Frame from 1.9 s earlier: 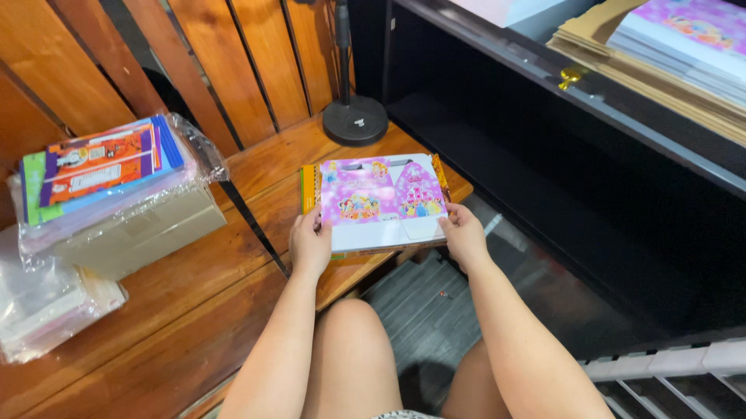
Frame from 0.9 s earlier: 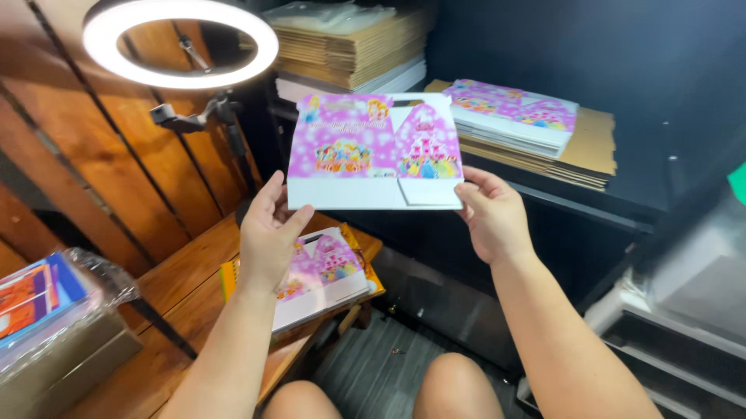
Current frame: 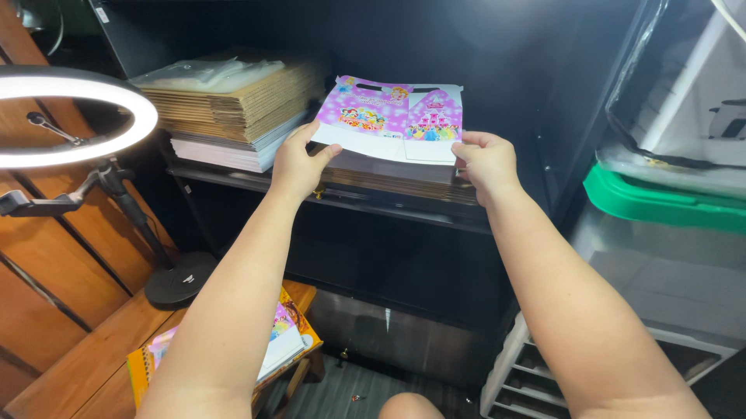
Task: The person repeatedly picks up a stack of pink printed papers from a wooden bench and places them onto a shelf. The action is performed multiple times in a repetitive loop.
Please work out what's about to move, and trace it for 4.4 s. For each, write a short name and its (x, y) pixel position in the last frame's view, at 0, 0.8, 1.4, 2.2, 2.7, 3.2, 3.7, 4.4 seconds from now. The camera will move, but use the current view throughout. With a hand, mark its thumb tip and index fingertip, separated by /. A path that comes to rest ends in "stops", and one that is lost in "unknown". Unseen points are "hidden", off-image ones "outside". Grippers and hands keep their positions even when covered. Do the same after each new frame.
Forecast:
pink princess-print flat box: (392, 120) (397, 140) (397, 145) (387, 146) stops
pink princess-print flat box: (266, 338) (266, 338) (266, 338) (266, 338) (266, 338) (266, 338) (222, 351) (220, 354)
left hand: (341, 146)/(317, 122) (349, 159)/(331, 141) (351, 160)/(333, 144) (346, 164)/(321, 143) (231, 318)/(222, 305) (169, 403)/(153, 394) (180, 401)/(150, 391) (174, 396)/(156, 391)
right hand: (452, 145)/(459, 137) (449, 159)/(456, 153) (449, 163)/(455, 158) (457, 150)/(466, 141) (387, 205)/(389, 196) (292, 327)/(296, 312) (283, 344)/(296, 320) (280, 347)/(292, 323)

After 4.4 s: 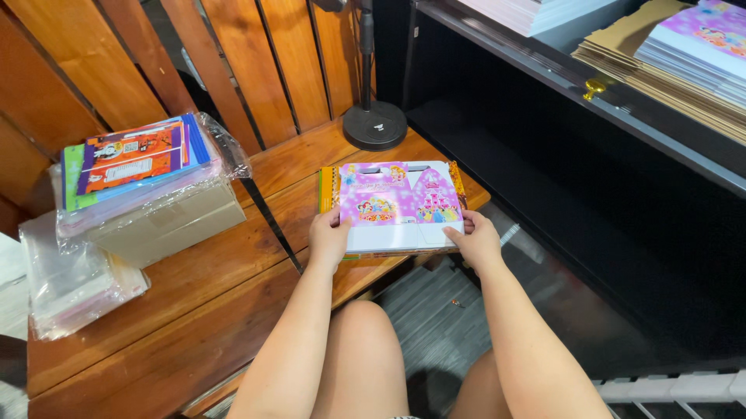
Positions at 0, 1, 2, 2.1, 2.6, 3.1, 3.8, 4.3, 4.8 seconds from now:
pink princess-print flat box: (400, 207) (400, 205) (404, 206) (404, 202) (405, 179) (587, 73) outside outside outside
left hand: (351, 220)/(339, 208) (344, 218)/(339, 204) (352, 222)/(342, 205) (351, 223)/(341, 206) (344, 205)/(329, 189) (458, 131)/(417, 81) (707, 4)/outside (703, 15)/outside (688, 35)/(674, 12)
right hand: (444, 230)/(461, 214) (449, 225)/(461, 211) (460, 221)/(462, 208) (462, 219)/(464, 205) (465, 206)/(468, 186) (661, 139)/(675, 104) outside outside outside

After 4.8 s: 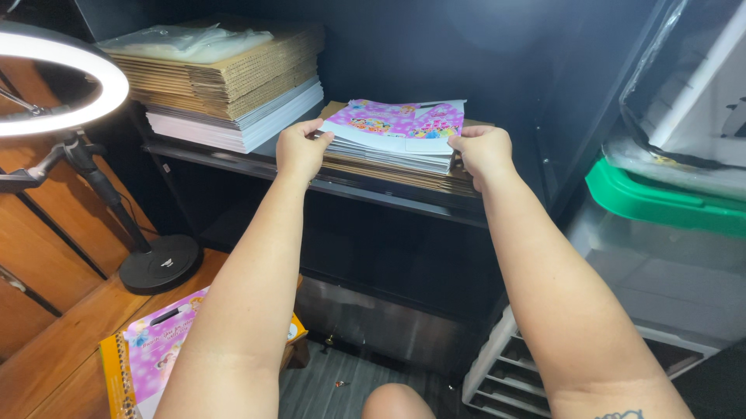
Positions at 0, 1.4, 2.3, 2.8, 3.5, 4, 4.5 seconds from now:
pink princess-print flat box: (394, 126) (392, 128) (375, 136) stops
pink princess-print flat box: (167, 342) (167, 342) (167, 342) (167, 342) (151, 374) (142, 374) (146, 370)
left hand: (333, 135)/(321, 123) (325, 140)/(318, 132) (224, 286)/(223, 274) (145, 399)/(139, 386) (162, 396)/(140, 384) (145, 390)/(139, 383) (144, 391)/(142, 386)
right hand: (445, 140)/(451, 135) (445, 145)/(452, 148) (401, 176)/(408, 154) (289, 308)/(290, 296) (273, 340)/(284, 312) (272, 338)/(284, 310) (272, 330)/(283, 311)

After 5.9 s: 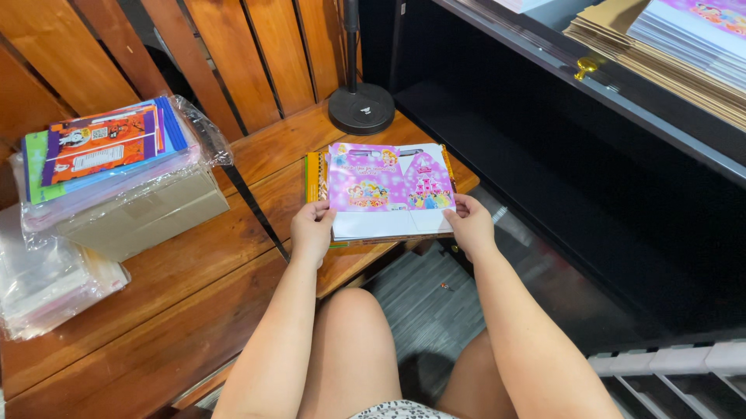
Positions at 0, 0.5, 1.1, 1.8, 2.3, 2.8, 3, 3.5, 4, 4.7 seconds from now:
pink princess-print flat box: (389, 191) (392, 171) (564, 52) outside outside outside outside outside outside (745, 21)
left hand: (336, 209)/(332, 204) (331, 199)/(323, 190) (454, 129)/(404, 67) outside (708, 5)/outside (694, 22)/outside (693, 25)/outside (683, 22)/outside (669, 23)/outside (362, 189)/(358, 179)
right hand: (445, 211)/(452, 197) (453, 196)/(456, 175) (678, 126)/(694, 88) outside outside outside outside outside outside (600, 148)/(604, 136)

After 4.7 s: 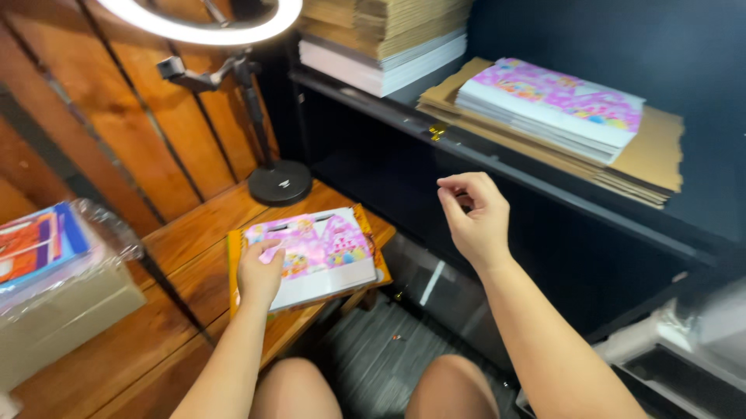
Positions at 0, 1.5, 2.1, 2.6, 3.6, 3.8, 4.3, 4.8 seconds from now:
left hand: (282, 251)/(277, 243) (261, 277)/(249, 263) (256, 278)/(253, 263) stops
right hand: (444, 189)/(442, 180) (358, 270)/(377, 250) (359, 270)/(377, 250) (359, 270)/(378, 250) (359, 270)/(377, 250) (359, 271)/(376, 250) (369, 259)/(375, 250) (371, 261)/(373, 251)

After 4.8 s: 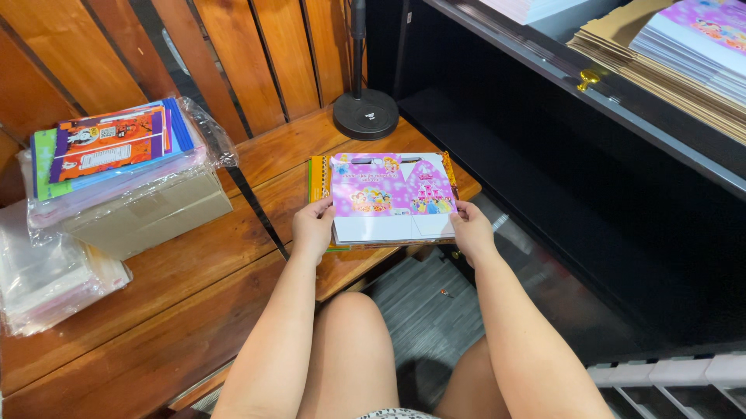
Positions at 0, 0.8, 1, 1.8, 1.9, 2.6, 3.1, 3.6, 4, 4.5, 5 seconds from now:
pink princess-print flat box: (392, 198) (397, 189) (402, 175) outside outside outside outside outside outside outside outside
left hand: (334, 210)/(333, 198) (337, 208)/(331, 192) (332, 200)/(318, 183) (596, 57)/outside (632, 28)/outside (726, 18)/outside (688, 35)/(667, 5) (682, 40)/(661, 8) (679, 40)/(657, 12) (674, 25)/outside (422, 182)/(420, 166)
right hand: (448, 215)/(451, 205) (453, 212)/(457, 189) (461, 201)/(467, 179) outside outside outside outside outside outside outside (685, 162)/(684, 156)

